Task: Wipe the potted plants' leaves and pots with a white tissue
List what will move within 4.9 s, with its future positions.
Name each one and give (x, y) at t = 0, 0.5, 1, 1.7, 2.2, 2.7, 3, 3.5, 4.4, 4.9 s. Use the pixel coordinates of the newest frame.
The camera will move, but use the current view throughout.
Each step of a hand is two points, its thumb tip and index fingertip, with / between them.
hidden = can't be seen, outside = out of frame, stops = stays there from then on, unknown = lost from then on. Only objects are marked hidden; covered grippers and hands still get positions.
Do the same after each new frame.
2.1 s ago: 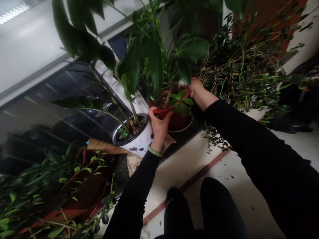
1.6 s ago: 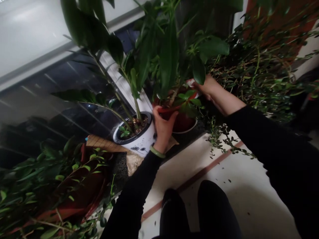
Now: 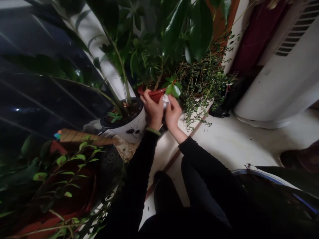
white tissue: (166, 100) (161, 101) (165, 97) (163, 116) (151, 139) (138, 154) (140, 154) (142, 153) (139, 149) (140, 149)
left hand: (161, 97)/(151, 90) (156, 100)/(150, 90) (155, 98)/(141, 90) (162, 120)/(160, 108) (153, 173)/(152, 161) (141, 175)/(131, 163) (142, 174)/(134, 163) (142, 172)/(138, 163) outside outside/(96, 229)
right hand: (168, 104)/(164, 95) (162, 104)/(158, 100) (167, 100)/(164, 95) (164, 118)/(163, 117) (153, 137)/(151, 127) (139, 151)/(135, 150) (140, 150)/(135, 150) (142, 149)/(137, 144) (140, 146)/(142, 141) (141, 146)/(141, 142)

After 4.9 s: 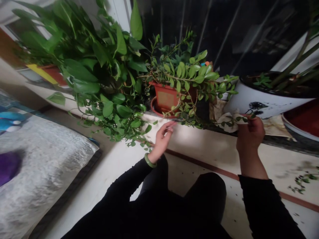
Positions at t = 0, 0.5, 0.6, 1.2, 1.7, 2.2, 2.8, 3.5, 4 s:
white tissue: (231, 121) (194, 147) (182, 149) (142, 86) (153, 81) (154, 82) (153, 87) (185, 96) (185, 97)
left hand: (173, 127)/(174, 123) (184, 157)/(186, 143) (185, 162)/(184, 143) (139, 87)/(141, 82) (152, 76)/(155, 78) (150, 77)/(155, 79) (151, 84)/(157, 84) (180, 95)/(185, 89) (179, 99)/(184, 92)
right hand: (236, 120)/(242, 117) (200, 147)/(202, 142) (183, 150)/(185, 145) (157, 115)/(162, 96) (163, 117)/(172, 97) (165, 117)/(175, 95) (166, 117)/(174, 95) (169, 126)/(181, 105) (169, 127)/(182, 107)

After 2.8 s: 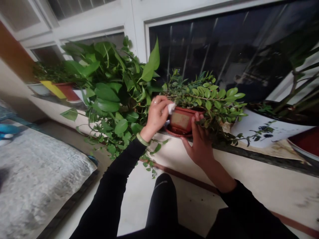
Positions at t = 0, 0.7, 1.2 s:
white tissue: (171, 108) (203, 118) (204, 118)
left hand: (170, 105)/(174, 105) (199, 117)/(202, 111) (198, 120)/(201, 114)
right hand: (182, 136)/(194, 116) (188, 146)/(203, 126) (189, 147)/(202, 128)

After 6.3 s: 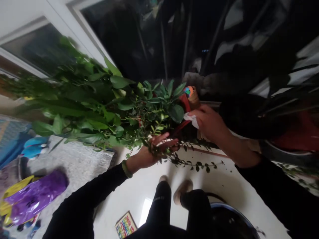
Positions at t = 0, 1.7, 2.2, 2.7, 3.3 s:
white tissue: (192, 119) (175, 136) (192, 116) (187, 109) (188, 106)
right hand: (194, 115)/(187, 115) (177, 141)/(170, 142) (190, 115)/(188, 115) (189, 108)/(184, 108) (191, 109)/(185, 108)

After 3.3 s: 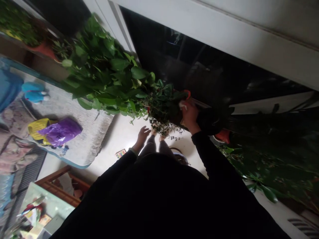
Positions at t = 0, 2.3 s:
white tissue: (182, 105) (167, 123)
bamboo tube with colorful top: (187, 100) (201, 104)
left hand: (151, 130)/(147, 126) (169, 129)/(168, 119)

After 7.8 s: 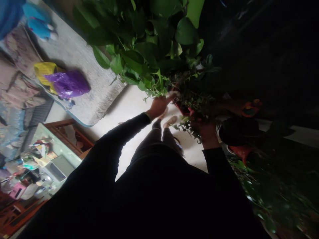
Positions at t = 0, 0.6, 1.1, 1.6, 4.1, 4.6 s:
white tissue: (173, 95) (173, 93) (171, 97) (167, 106) (170, 99) (170, 96)
square red pot with small-leaved plant: (190, 103) (191, 105) (192, 104) (189, 93) stops
left hand: (163, 101)/(173, 94) (167, 99)/(174, 91) (160, 106)/(169, 98) (159, 105)/(165, 105) unknown
right hand: (205, 110)/(196, 107) (197, 114)/(191, 114) (200, 119)/(195, 118) (213, 123)/(214, 117) (174, 106)/(167, 100) (171, 107)/(164, 101)

